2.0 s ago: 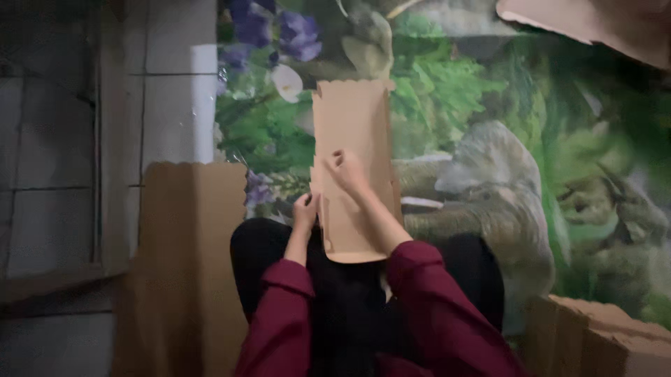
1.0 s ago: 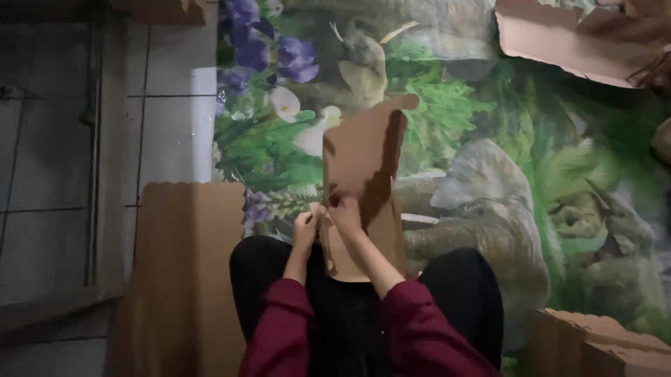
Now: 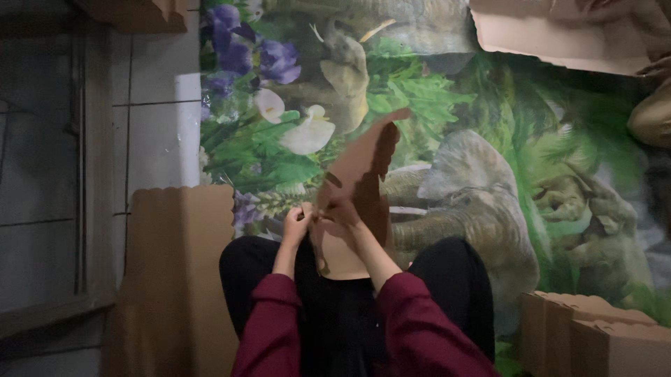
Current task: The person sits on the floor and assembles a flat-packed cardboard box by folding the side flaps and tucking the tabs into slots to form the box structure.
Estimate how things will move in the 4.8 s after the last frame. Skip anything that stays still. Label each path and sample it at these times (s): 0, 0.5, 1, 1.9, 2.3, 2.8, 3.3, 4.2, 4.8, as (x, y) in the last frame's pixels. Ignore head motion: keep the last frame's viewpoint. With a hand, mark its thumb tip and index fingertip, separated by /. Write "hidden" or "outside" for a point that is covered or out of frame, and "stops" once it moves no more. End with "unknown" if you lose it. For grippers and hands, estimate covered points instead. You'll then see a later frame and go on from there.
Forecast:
brown scalloped cardboard box blank: (359, 197) (358, 200) (353, 198) (353, 197) (352, 196) (355, 197) (357, 193) (370, 188) (348, 187)
left hand: (313, 213)/(308, 213) (315, 216)/(309, 222) (310, 210)/(306, 212) (316, 211)/(310, 212) (311, 209)/(307, 214) (313, 210)/(310, 214) (317, 205)/(312, 210) (326, 203)/(325, 205) (308, 188)/(306, 187)
right hand: (320, 212)/(325, 208) (323, 218)/(325, 220) (315, 213)/(318, 215) (313, 213)/(321, 210) (317, 213)/(321, 210) (313, 210)/(319, 210) (321, 206)/(322, 201) (334, 200)/(334, 197) (321, 204)/(311, 195)

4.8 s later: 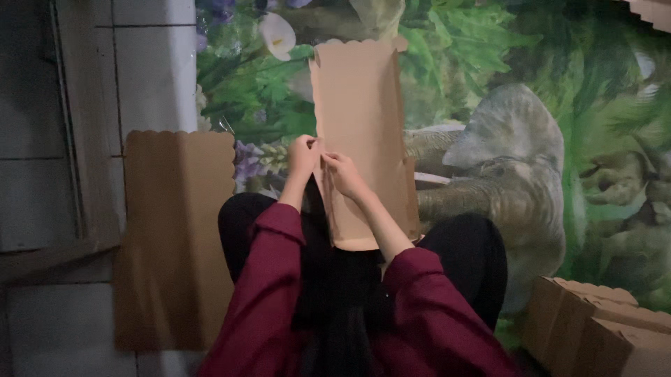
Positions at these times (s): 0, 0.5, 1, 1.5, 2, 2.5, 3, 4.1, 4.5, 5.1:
left hand: (318, 143)/(316, 141) (316, 142)/(313, 140) (315, 145)/(313, 144) (313, 144)/(309, 140) (312, 144)/(311, 141) (313, 143)/(312, 142) (312, 143)/(310, 141) (312, 150)/(307, 146) (321, 145)/(314, 139) (411, 126)/(414, 118)
right hand: (330, 164)/(320, 153) (327, 166)/(318, 147) (326, 168)/(320, 148) (328, 164)/(319, 148) (322, 167)/(319, 149) (325, 163)/(317, 148) (326, 163)/(317, 149) (405, 131)/(419, 117) (418, 134)/(422, 127) (417, 140)/(421, 129)

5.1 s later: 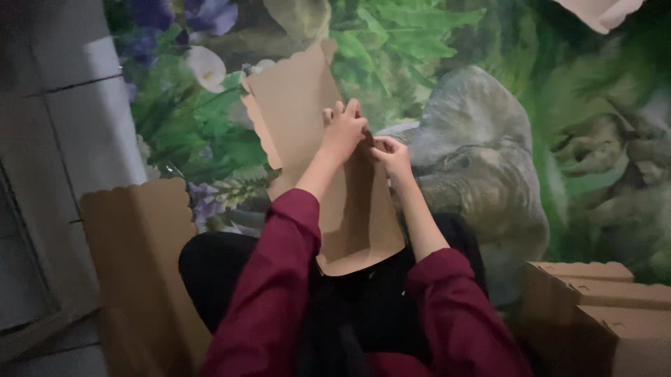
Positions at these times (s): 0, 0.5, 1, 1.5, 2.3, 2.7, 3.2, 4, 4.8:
brown scalloped cardboard box blank: (320, 159) (321, 158) (332, 161) (334, 165) (339, 162) (347, 168) (343, 167) (348, 172) (346, 177)
left hand: (359, 139)/(360, 130) (364, 136)/(363, 132) (319, 133)/(311, 116) (306, 204)/(299, 205) (301, 206)/(298, 201) (306, 198)/(302, 196) (306, 200)/(303, 204) (304, 202)/(303, 205) (308, 210)/(300, 217)
right hand: (370, 151)/(371, 139) (373, 153)/(372, 138) (379, 152)/(383, 142) (282, 177)/(291, 162) (312, 181)/(307, 168) (317, 203)/(317, 211) (302, 201)/(309, 195) (305, 209)/(308, 205) (302, 213)/(312, 212)

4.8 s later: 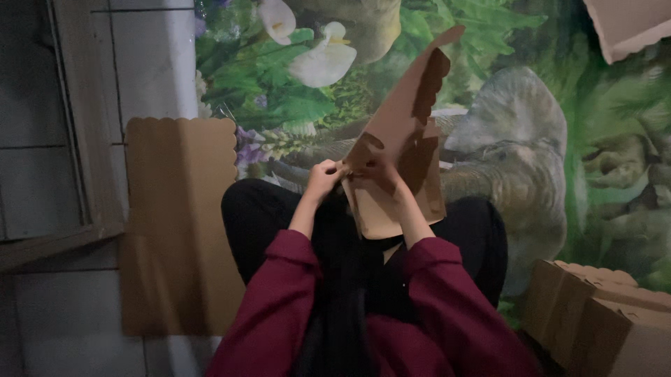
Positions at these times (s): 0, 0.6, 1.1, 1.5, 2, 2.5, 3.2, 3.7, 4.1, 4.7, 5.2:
brown scalloped cardboard box blank: (396, 142) (394, 135) (368, 142) (379, 148) (371, 144) (363, 146) (379, 143) (378, 141) (377, 141) (373, 136) (368, 149)
left hand: (350, 170)/(340, 176) (341, 154)/(327, 161) (320, 153)/(318, 161) (334, 161)/(325, 165) (324, 165)/(324, 170) (325, 167)/(325, 180) (412, 177)/(420, 150) (414, 144)/(417, 150) (413, 155)/(414, 157) (413, 150)/(407, 151) (411, 169)/(405, 171)
right hand: (351, 168)/(360, 169) (349, 156)/(354, 154) (331, 160)/(334, 154) (340, 162)/(341, 158) (331, 161)/(331, 161) (450, 167)/(442, 164) (426, 166)/(429, 156) (418, 170)/(418, 162) (422, 167)/(423, 164) (414, 169)/(418, 166) (407, 162)/(414, 163)

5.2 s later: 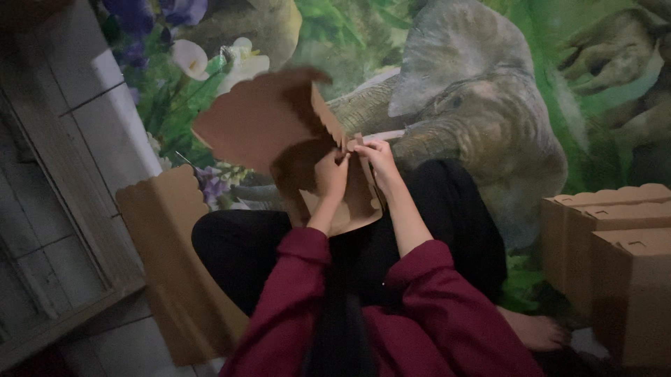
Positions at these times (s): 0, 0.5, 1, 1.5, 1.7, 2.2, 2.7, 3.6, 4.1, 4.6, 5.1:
brown scalloped cardboard box blank: (302, 150) (301, 157) (302, 156) (300, 154) (299, 161) (301, 162) (301, 164) (296, 167) stops
left hand: (348, 155)/(344, 159) (350, 157)/(343, 153) (346, 142)/(336, 145) (340, 143)/(337, 148) (340, 149)/(337, 152) (347, 149)/(343, 149) (344, 149)/(334, 149) (343, 148)/(333, 144) (338, 150)/(331, 146) (332, 145)/(325, 136) (333, 147)/(326, 138)
right hand: (349, 147)/(361, 144) (350, 150)/(355, 150) (348, 145)/(355, 147) (348, 140)/(355, 145) (347, 137)/(353, 141) (347, 140)/(354, 147) (352, 143)/(354, 140) (346, 141)/(349, 138) stops

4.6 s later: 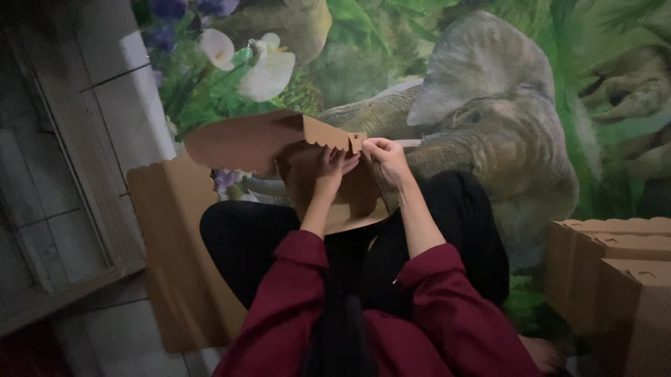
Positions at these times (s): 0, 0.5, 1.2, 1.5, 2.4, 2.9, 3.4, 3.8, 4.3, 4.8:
brown scalloped cardboard box blank: (305, 160) (307, 164) (311, 153) (319, 155) (330, 159) (325, 160) (323, 161) (321, 169) (326, 160) (339, 145)
left hand: (346, 149)/(340, 139) (347, 150)/(341, 141) (353, 147)/(337, 141) (360, 146)/(356, 154) (357, 149)/(355, 145) (364, 143)/(360, 150) (358, 139)/(356, 143) (359, 140)/(357, 148) (360, 142)/(359, 145) (308, 209)/(290, 203)
right hand: (362, 143)/(363, 143) (361, 144)/(362, 145) (359, 164)/(370, 152) (364, 151)/(372, 153) (376, 146)/(384, 147) (372, 145)/(378, 146) (362, 135)/(366, 135) (358, 138)/(362, 132) (362, 148)/(370, 142) (370, 144)/(373, 140)

